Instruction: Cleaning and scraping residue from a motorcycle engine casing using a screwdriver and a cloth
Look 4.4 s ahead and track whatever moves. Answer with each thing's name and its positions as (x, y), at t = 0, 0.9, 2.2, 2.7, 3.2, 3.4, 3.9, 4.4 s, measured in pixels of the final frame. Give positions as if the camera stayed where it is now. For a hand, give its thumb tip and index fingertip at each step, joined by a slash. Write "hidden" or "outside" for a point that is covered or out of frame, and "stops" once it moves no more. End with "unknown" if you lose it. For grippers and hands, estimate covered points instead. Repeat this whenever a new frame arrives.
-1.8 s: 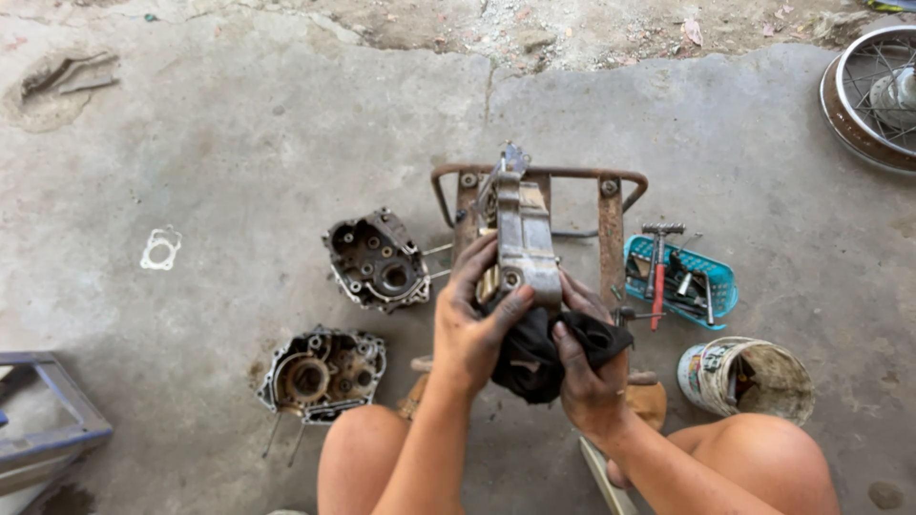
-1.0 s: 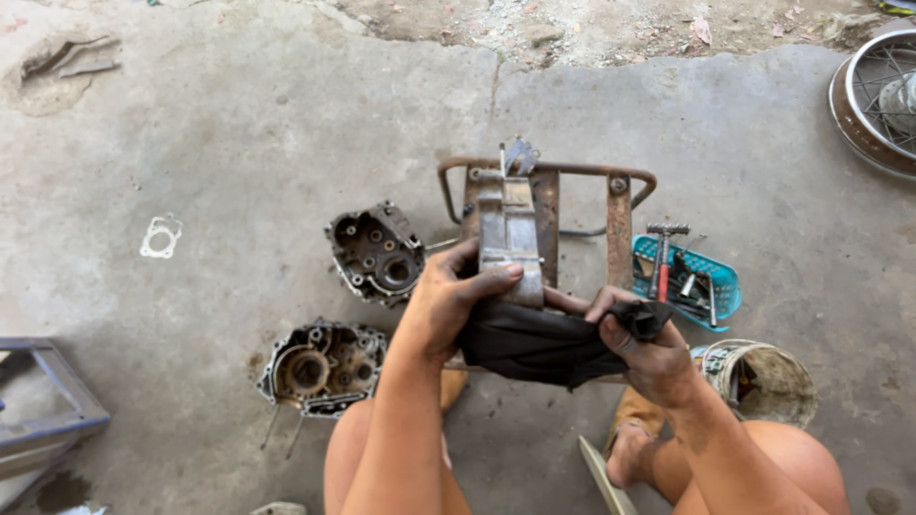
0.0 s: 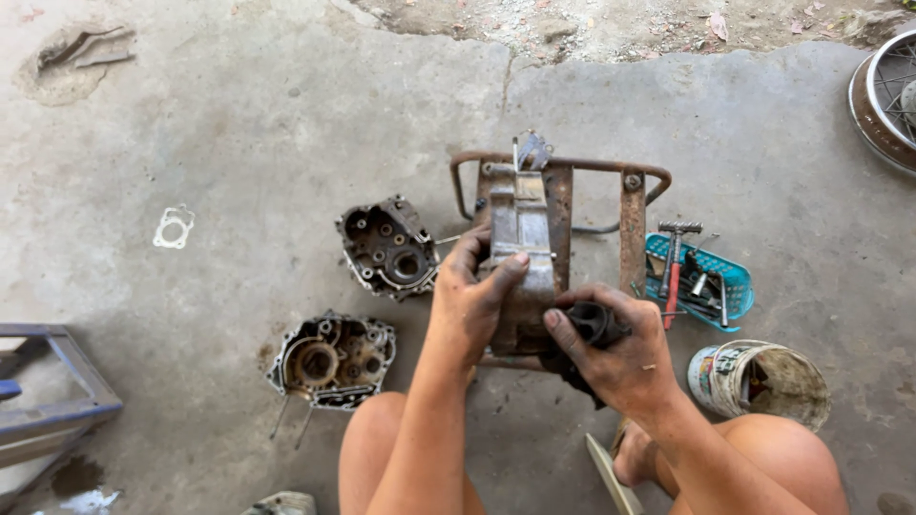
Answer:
silver engine casing half: (521, 260) (522, 262) (498, 255) (505, 257) stops
black cloth: (590, 343) (590, 334) (566, 334) (572, 343) (574, 339) (570, 339) (566, 338) (578, 332)
left hand: (528, 265)/(516, 248) (525, 263)/(514, 245) (529, 277)/(482, 223) (537, 277)/(495, 225) (537, 276)/(495, 227) (535, 275)/(492, 227) (532, 274)/(490, 225) (540, 273)/(498, 224)
right hand: (550, 324)/(556, 308) (570, 305)/(562, 294) (527, 321)/(530, 308) (538, 315)/(536, 309) (537, 317)/(536, 311) (537, 316)/(535, 308) (538, 314)/(534, 305) (541, 318)/(540, 310)

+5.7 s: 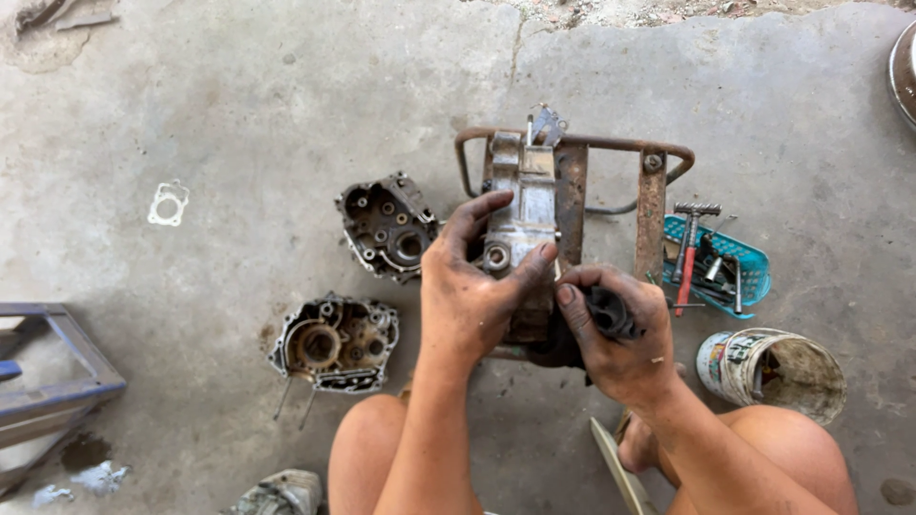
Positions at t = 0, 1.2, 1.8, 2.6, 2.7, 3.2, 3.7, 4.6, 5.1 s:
black cloth: (598, 320) (590, 326) (589, 323) (585, 334) (586, 333) (585, 333) (584, 334) (599, 316) (598, 319)
right hand: (564, 288)/(558, 291) (554, 304)/(551, 298) (555, 303)/(555, 301) (560, 298)/(561, 292) (560, 299)/(561, 293) (559, 298)/(560, 294) (549, 311)/(563, 301) (570, 297)/(569, 297) (565, 298)/(564, 291)

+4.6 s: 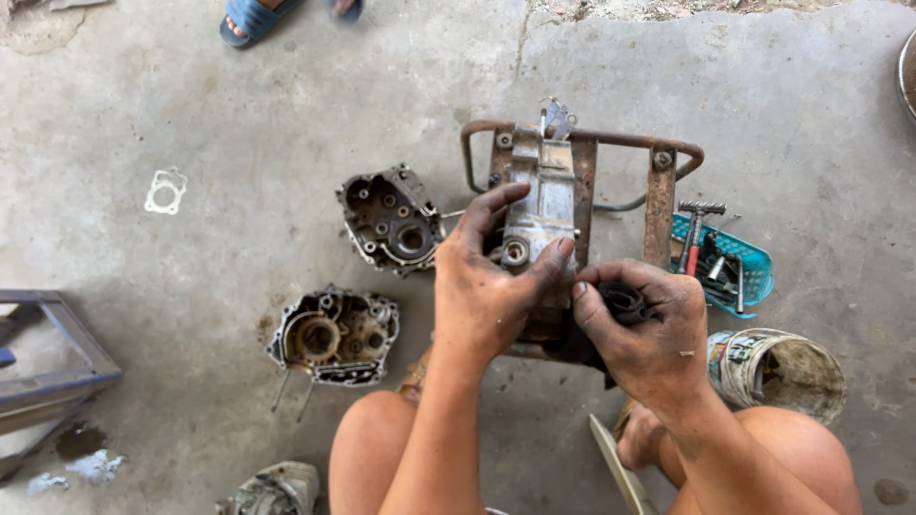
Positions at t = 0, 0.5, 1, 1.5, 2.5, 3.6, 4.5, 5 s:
silver engine casing half: (541, 230) (541, 230) (537, 231) (529, 230) (522, 231) (521, 227) (531, 229) (539, 226)
black cloth: (608, 315) (607, 317) (596, 324) (589, 324) (578, 323) (560, 326) (590, 320) (593, 318)
left hand: (571, 250)/(526, 189) (572, 250)/(527, 188) (569, 247)/(523, 188) (561, 245)/(516, 186) (550, 246)/(507, 191) (525, 229)/(483, 191) (556, 245)/(524, 210) (569, 240)/(536, 215)
right hand: (579, 294)/(578, 294) (574, 295)/(573, 288) (574, 290)/(572, 284) (566, 300)/(563, 296) (546, 307)/(554, 301) (562, 288)/(550, 285) (562, 301)/(565, 290) (569, 299)/(570, 288)

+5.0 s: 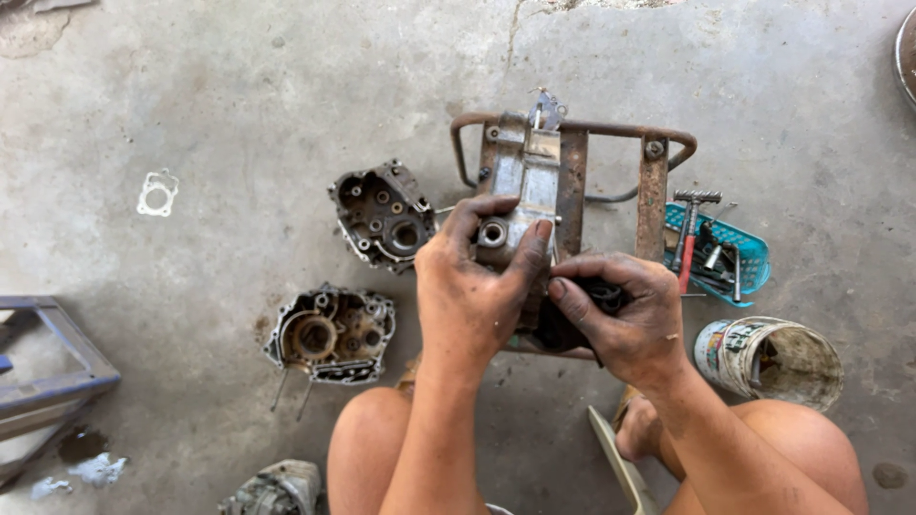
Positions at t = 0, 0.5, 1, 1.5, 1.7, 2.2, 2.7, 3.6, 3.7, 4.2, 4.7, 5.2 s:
silver engine casing half: (521, 217) (520, 217) (520, 215) (519, 216) (518, 216) (504, 203) (509, 192) (510, 195) (508, 195) (513, 203) (544, 261) (547, 259)
black cloth: (580, 309) (578, 310) (575, 322) (572, 325) (571, 325) (560, 296) (550, 304) (561, 291) (559, 291) (569, 292) (587, 296) (643, 262)
left hand: (552, 231)/(518, 206) (550, 231)/(520, 206) (549, 228)/(519, 203) (549, 229)/(518, 205) (546, 228)/(515, 204) (490, 219)/(463, 185) (505, 240)/(460, 186) (509, 242)/(463, 188) (506, 241)/(463, 189) (513, 241)/(483, 204) (540, 259)/(517, 201) (519, 271)/(527, 246)
right hand: (555, 291)/(556, 279) (554, 281)/(549, 277) (547, 280)/(547, 276) (547, 270)/(548, 280) (547, 270)/(548, 280) (514, 281)/(525, 269) (515, 269)/(527, 252) (538, 255)/(539, 251) (537, 256)/(538, 252) (551, 257)/(552, 251) (543, 261)/(542, 236) (722, 157)/(703, 171)

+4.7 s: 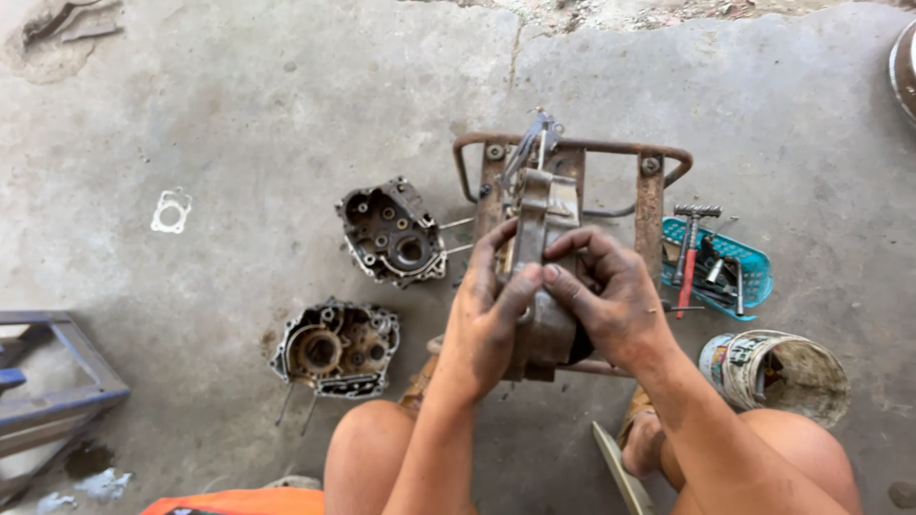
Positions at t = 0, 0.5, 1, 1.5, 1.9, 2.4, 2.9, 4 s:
silver engine casing half: (544, 275) (546, 273) (542, 273) (542, 272) (526, 267) (523, 269) (537, 275) (509, 265)
black cloth: (582, 308) (633, 277) (570, 292) (568, 336) (580, 299) (586, 292) (601, 294) (574, 318)
left hand: (539, 270)/(520, 222) (521, 282)/(528, 262) (515, 289)/(522, 257) (511, 287)/(516, 260) (506, 291)/(505, 259) (501, 292)/(502, 258) (510, 301)/(516, 267) (481, 281)/(486, 249)
right hand: (543, 276)/(542, 254) (697, 185)/(682, 197) (551, 303)/(536, 273) (540, 345)/(553, 347) (536, 289)/(545, 296) (538, 284)/(542, 291) (558, 287)/(566, 296) (544, 329)/(560, 333)

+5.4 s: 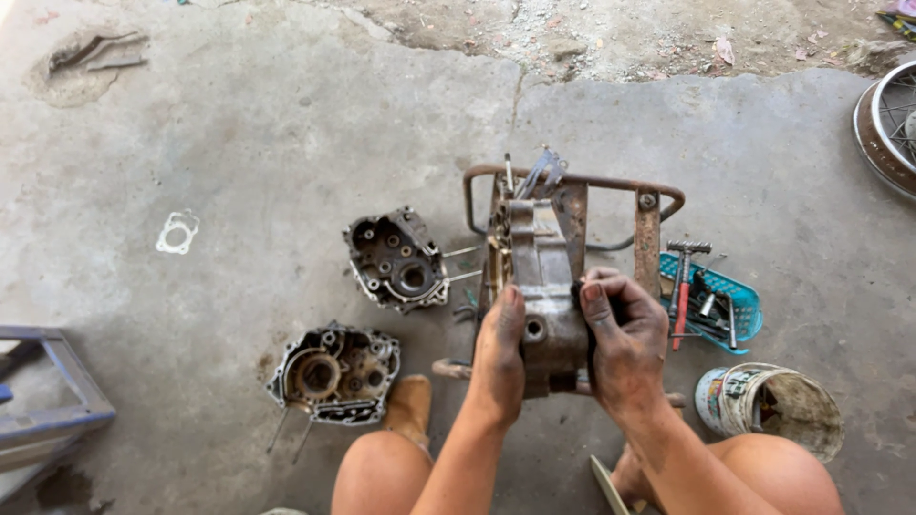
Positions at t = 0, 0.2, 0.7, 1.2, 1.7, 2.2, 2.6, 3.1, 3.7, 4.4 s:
silver engine casing half: (542, 292) (534, 287) (536, 291) (550, 280) (566, 284) stops
black cloth: (608, 315) (589, 304) (597, 320) (562, 336) (660, 307) (620, 298) (632, 288) (607, 326) (595, 338) (618, 310)
left hand: (512, 297)/(547, 299) (522, 281)/(519, 249) (508, 303)/(516, 261) (592, 398)/(582, 302) (583, 357)/(552, 264) (619, 391)/(590, 283) (630, 380)/(590, 274) (599, 382)/(576, 280) (587, 378)/(569, 269) (589, 375)/(568, 264)
right hand: (584, 295)/(584, 305) (567, 305)/(563, 290) (562, 308)/(555, 298) (536, 325)/(525, 317) (697, 266)/(702, 252) (600, 286)/(592, 283) (627, 282)/(616, 282) (573, 314)/(569, 306) (587, 329)/(569, 311) (588, 311)/(590, 295)

